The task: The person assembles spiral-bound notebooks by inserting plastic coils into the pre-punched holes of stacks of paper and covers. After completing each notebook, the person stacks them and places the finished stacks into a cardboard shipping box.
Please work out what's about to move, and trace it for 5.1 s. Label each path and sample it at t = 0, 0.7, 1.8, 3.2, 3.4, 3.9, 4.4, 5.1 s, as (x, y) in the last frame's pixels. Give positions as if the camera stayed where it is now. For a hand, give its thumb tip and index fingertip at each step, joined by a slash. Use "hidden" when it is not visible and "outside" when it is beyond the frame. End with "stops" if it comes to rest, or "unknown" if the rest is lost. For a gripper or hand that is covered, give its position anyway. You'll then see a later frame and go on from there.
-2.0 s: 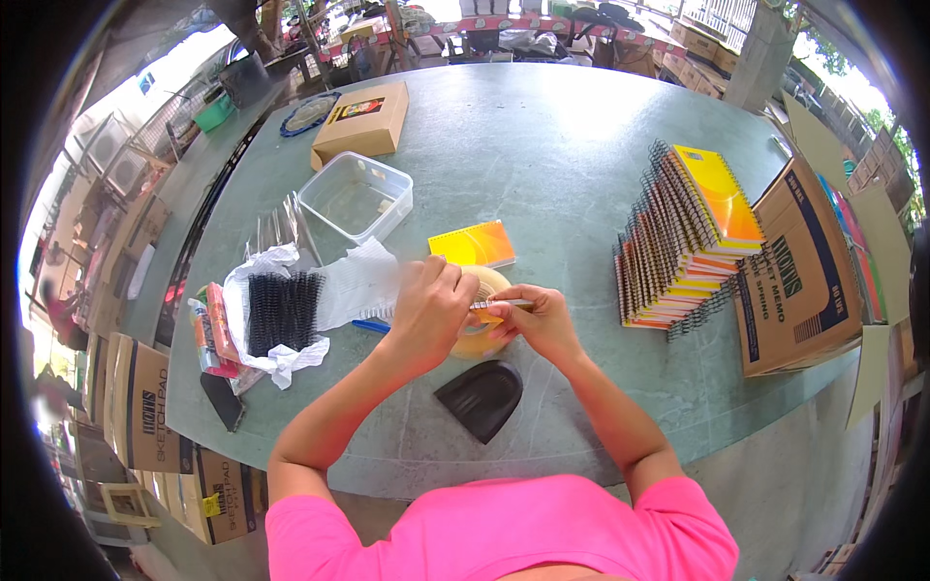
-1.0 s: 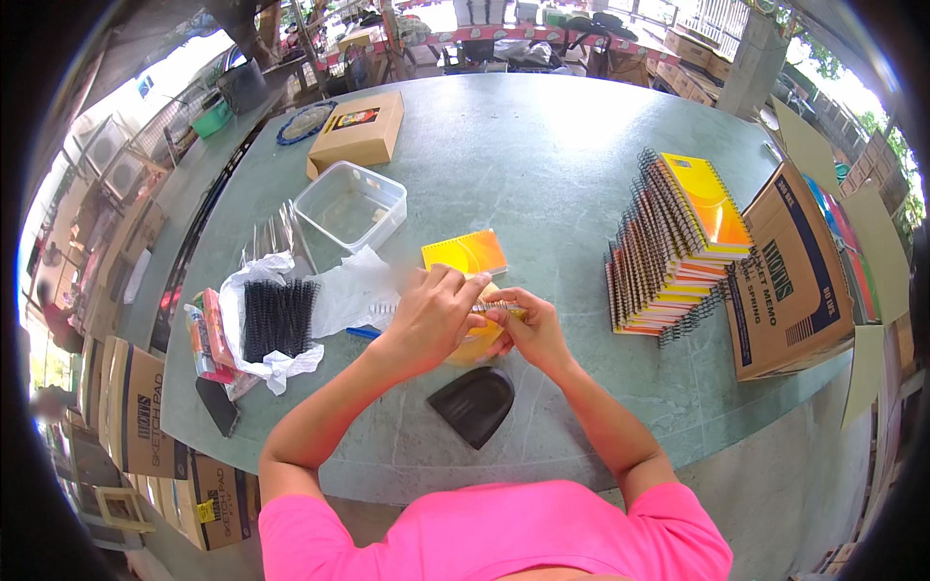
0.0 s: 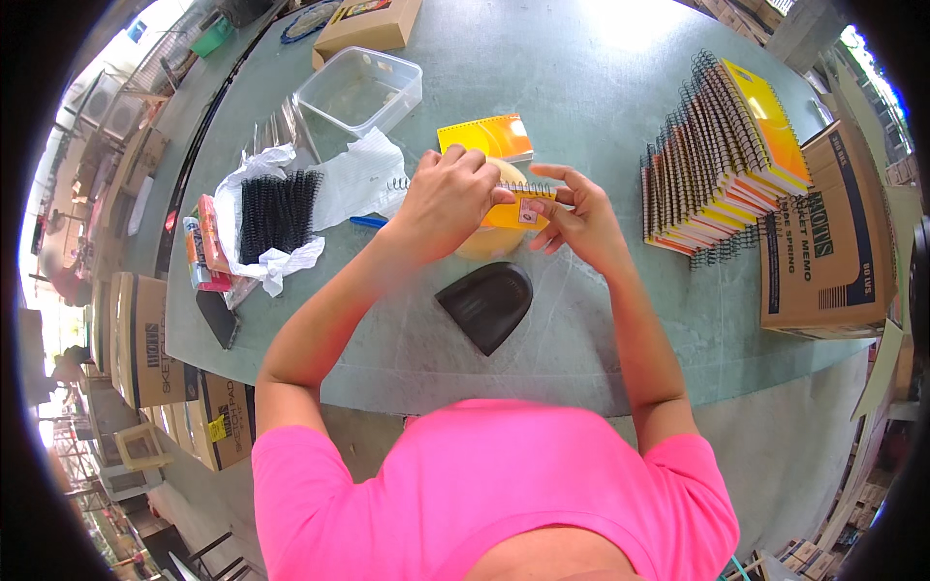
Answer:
yellow-orange notebook: (497, 211) (459, 200) (763, 112) (772, 124) stops
yellow-orange notebook: (484, 138) (484, 138) (484, 138) (558, 134) (553, 128) (554, 144) (563, 124) (495, 197)
black spiral coil: (494, 186) (460, 184) (740, 101) hidden hidden hidden hidden hidden
left hand: (499, 205)/(487, 181) (547, 211)/(551, 193) (483, 170)/(482, 133) (471, 140)/(473, 137) (490, 128)/(489, 124) (507, 131)/(507, 134) (556, 145)/(536, 119) (486, 219)/(479, 195)
right hand: (533, 198)/(525, 191) (539, 212)/(534, 215) (753, 161)/(767, 126) (573, 141)/(579, 126) (573, 137)/(570, 120) (575, 146)/(565, 138) (556, 147)/(557, 127) (511, 201)/(519, 182)

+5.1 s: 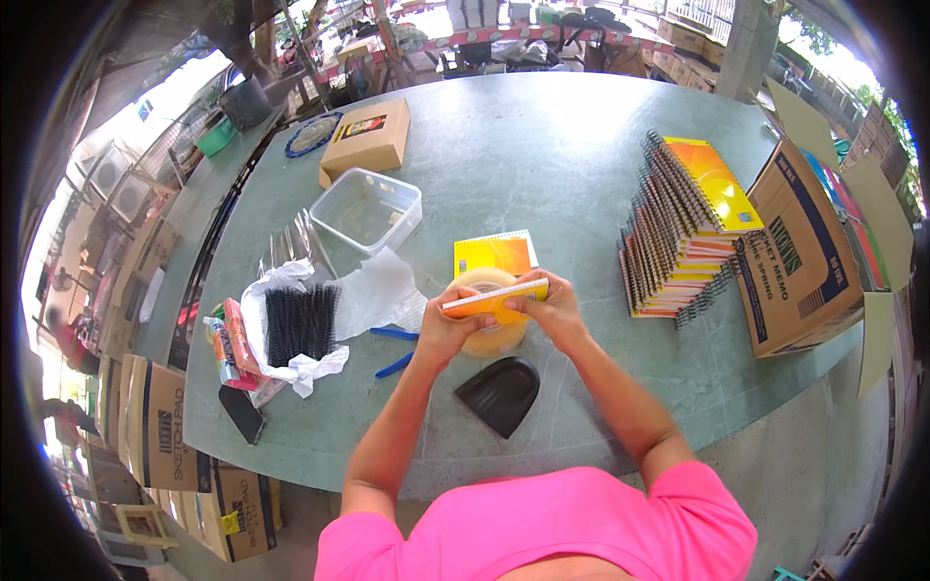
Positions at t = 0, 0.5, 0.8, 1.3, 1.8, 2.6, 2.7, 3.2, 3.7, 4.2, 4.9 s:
yellow-orange notebook: (494, 302) (487, 316) (470, 320) (469, 309) (479, 295) (482, 297) (479, 298) (482, 305) (477, 308) (480, 307) (492, 300)
black rounded pad tool: (500, 395) (500, 395) (500, 395) (500, 395) (500, 395) (500, 395) (500, 395) (500, 395) (500, 395) (500, 395) (480, 362)
black spiral coil: hidden hidden hidden (340, 314) (367, 267) (426, 296) (429, 300) (432, 313) (437, 309) (438, 301) (422, 300)
left hand: (490, 322)/(481, 302) (495, 330)/(488, 315) (368, 284)/(363, 283) (329, 302)/(319, 303) (372, 281)/(362, 280) (443, 298)/(440, 294) (447, 301)/(444, 299) (438, 326)/(432, 310) (437, 306)/(443, 319) (447, 309)/(438, 289) (462, 349)/(465, 312)
right hand: (509, 304)/(513, 287) (492, 296)/(492, 278) (487, 319)/(482, 312) (481, 300)/(478, 296) (482, 289)/(477, 284) (467, 285)/(462, 279) (466, 286)/(459, 281) (471, 305)/(464, 301) (465, 302)/(455, 298) (463, 303)/(455, 287) (511, 291)/(507, 280)

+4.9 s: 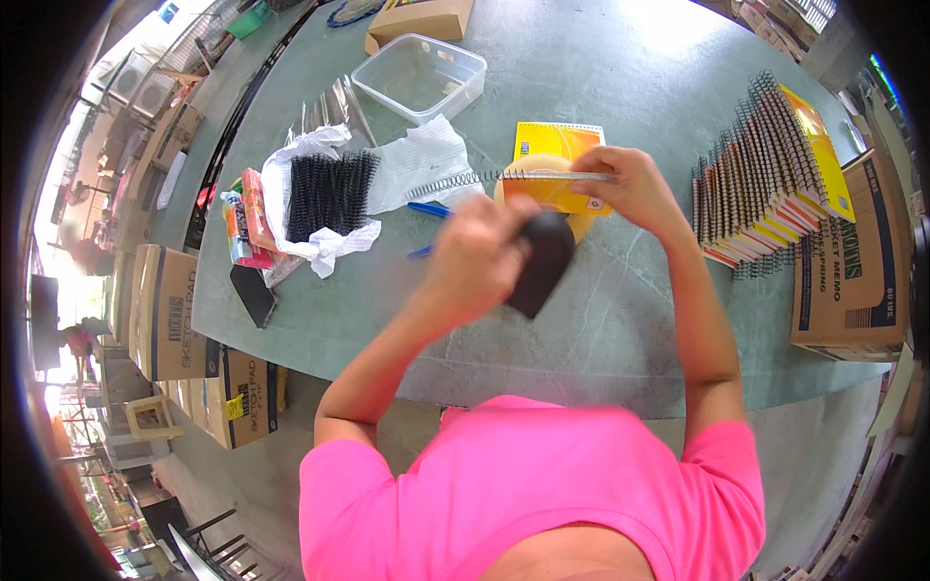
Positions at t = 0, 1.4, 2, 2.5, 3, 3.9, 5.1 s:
yellow-orange notebook: (557, 192) (586, 201) (585, 204) (536, 188) (534, 187) (718, 172) (822, 148)
black rounded pad tool: (535, 261) (560, 193) (552, 303) stops
black spiral coil: (472, 179) hidden (582, 187) (524, 169) (523, 167) (736, 168) (801, 143)
left hand: (514, 242)/(526, 199) (547, 175)/(566, 142) (578, 198)/(590, 170) (614, 205)/(617, 191) (607, 205)/(612, 192) (671, 243)/(674, 187) (657, 88)/(652, 76)
right hand: (578, 187)/(575, 174) (574, 206)/(562, 192) (586, 194)/(578, 175) (586, 207)/(588, 214) (587, 207)/(589, 214) (720, 157)/(706, 117) (863, 161)/(858, 129)

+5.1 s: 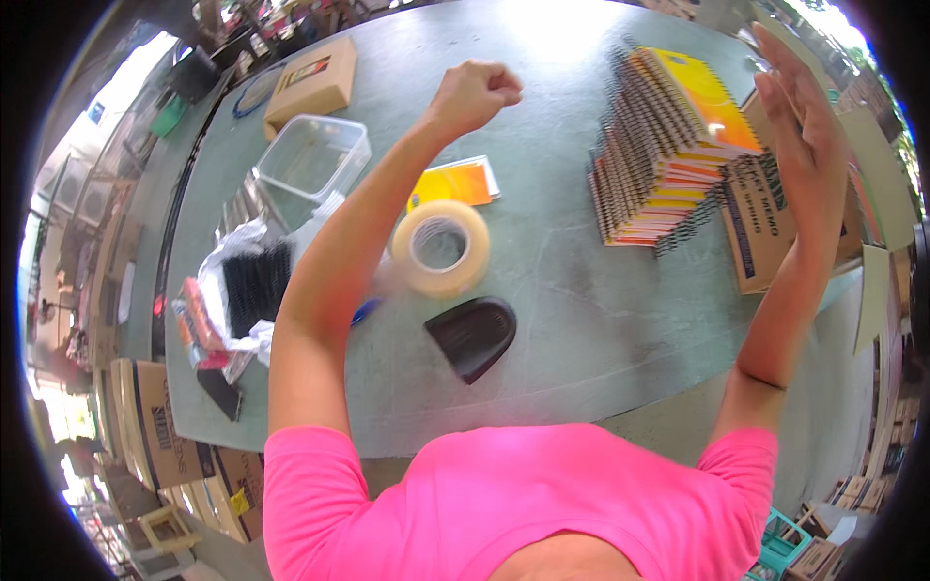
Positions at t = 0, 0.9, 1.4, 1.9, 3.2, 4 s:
yellow-orange notebook: (453, 183) (473, 178) (489, 174) (486, 177) (472, 142) (444, 222)
left hand: (526, 100)/(521, 89) (432, 187)/(428, 173) (449, 193)/(427, 168) (447, 187)/(431, 154) (490, 134)/(479, 135) (446, 241)/(439, 218)
right hand: (748, 85)/(737, 54) (502, 167)/(501, 158) (514, 164)/(511, 157) (512, 167)/(513, 159) (475, 174)/(496, 139) (468, 228)/(469, 203)

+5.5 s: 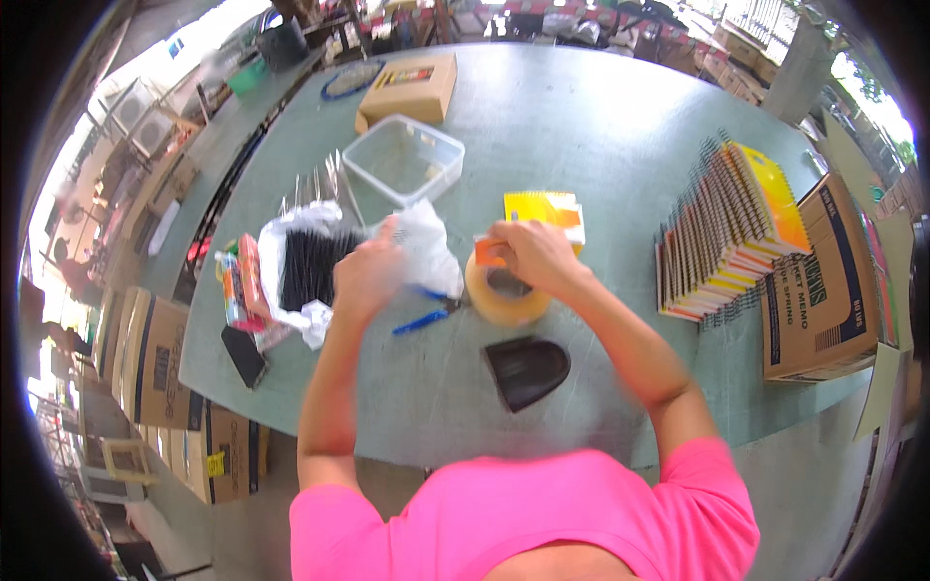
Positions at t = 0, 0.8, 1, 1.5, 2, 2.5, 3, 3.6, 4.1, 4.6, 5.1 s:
yellow-orange notebook: (509, 250) (506, 259) (506, 262) (508, 265) (504, 274) (529, 254) (518, 259) (525, 263) (536, 261) (557, 271) (507, 267)
black rounded pad tool: (526, 372) (526, 372) (526, 372) (526, 372) (526, 372) (523, 382) (467, 319) (483, 306) (504, 294) (529, 274) (521, 383)
black spiral coil: (381, 235) (455, 249) (463, 250) (460, 258) (455, 264) (438, 256) (422, 248) (442, 248) (443, 239) (419, 255) (481, 255)
left hand: (389, 256)/(388, 223) (465, 251)/(462, 262) (463, 242)/(460, 254) (462, 254)/(461, 249) (527, 349)/(526, 325) (528, 366)/(540, 337) (459, 293)/(470, 266) (468, 265)/(475, 238) (493, 259)/(502, 237) (519, 252)/(528, 227) (535, 316)/(538, 288)
right hand: (498, 249)/(496, 243) (492, 250)/(484, 241) (492, 251)/(482, 243) (488, 258)/(489, 249) (488, 257)/(485, 240) (531, 261)/(530, 245) (535, 265)/(530, 247) (526, 268)/(523, 251) (523, 276)/(516, 251) (527, 279)/(515, 271) (526, 272)/(513, 254)

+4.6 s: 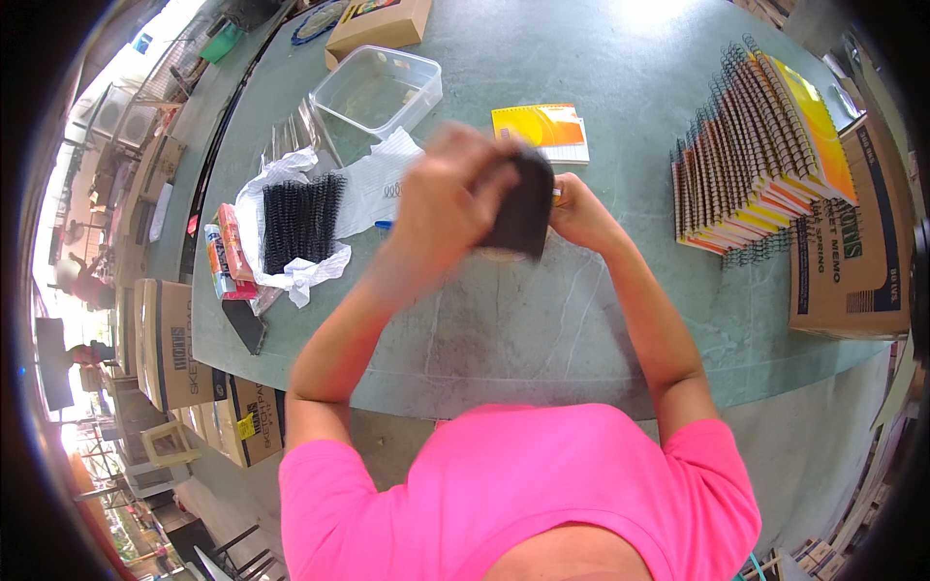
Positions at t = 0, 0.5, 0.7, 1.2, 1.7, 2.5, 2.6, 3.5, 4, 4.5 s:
yellow-orange notebook: (557, 195) (495, 194) (514, 196) (516, 193) (517, 197) (524, 206) (534, 205) (822, 133) stops
black rounded pad tool: (514, 203) (518, 325) stops
black spiral coil: (395, 190) (463, 182) (492, 178) (510, 180) (488, 185) (525, 173) (526, 170) (797, 123) stops
left hand: (501, 177)/(509, 147) (528, 249)/(529, 218) (506, 195)/(501, 168) (517, 200)/(506, 168) (548, 191)/(545, 166) (486, 207)/(484, 188) (502, 213)/(501, 194) (500, 146)/(498, 133) (518, 150)/(494, 133) (517, 148)/(496, 129)
right hand: (523, 205)/(508, 196) (517, 198)/(503, 178) (532, 197)/(527, 173) (549, 188)/(538, 177) (551, 200)/(544, 200) (555, 193)/(554, 186) (565, 202)/(558, 189) (874, 180)/(872, 153) (583, 114)/(579, 124) (560, 124)/(559, 120)

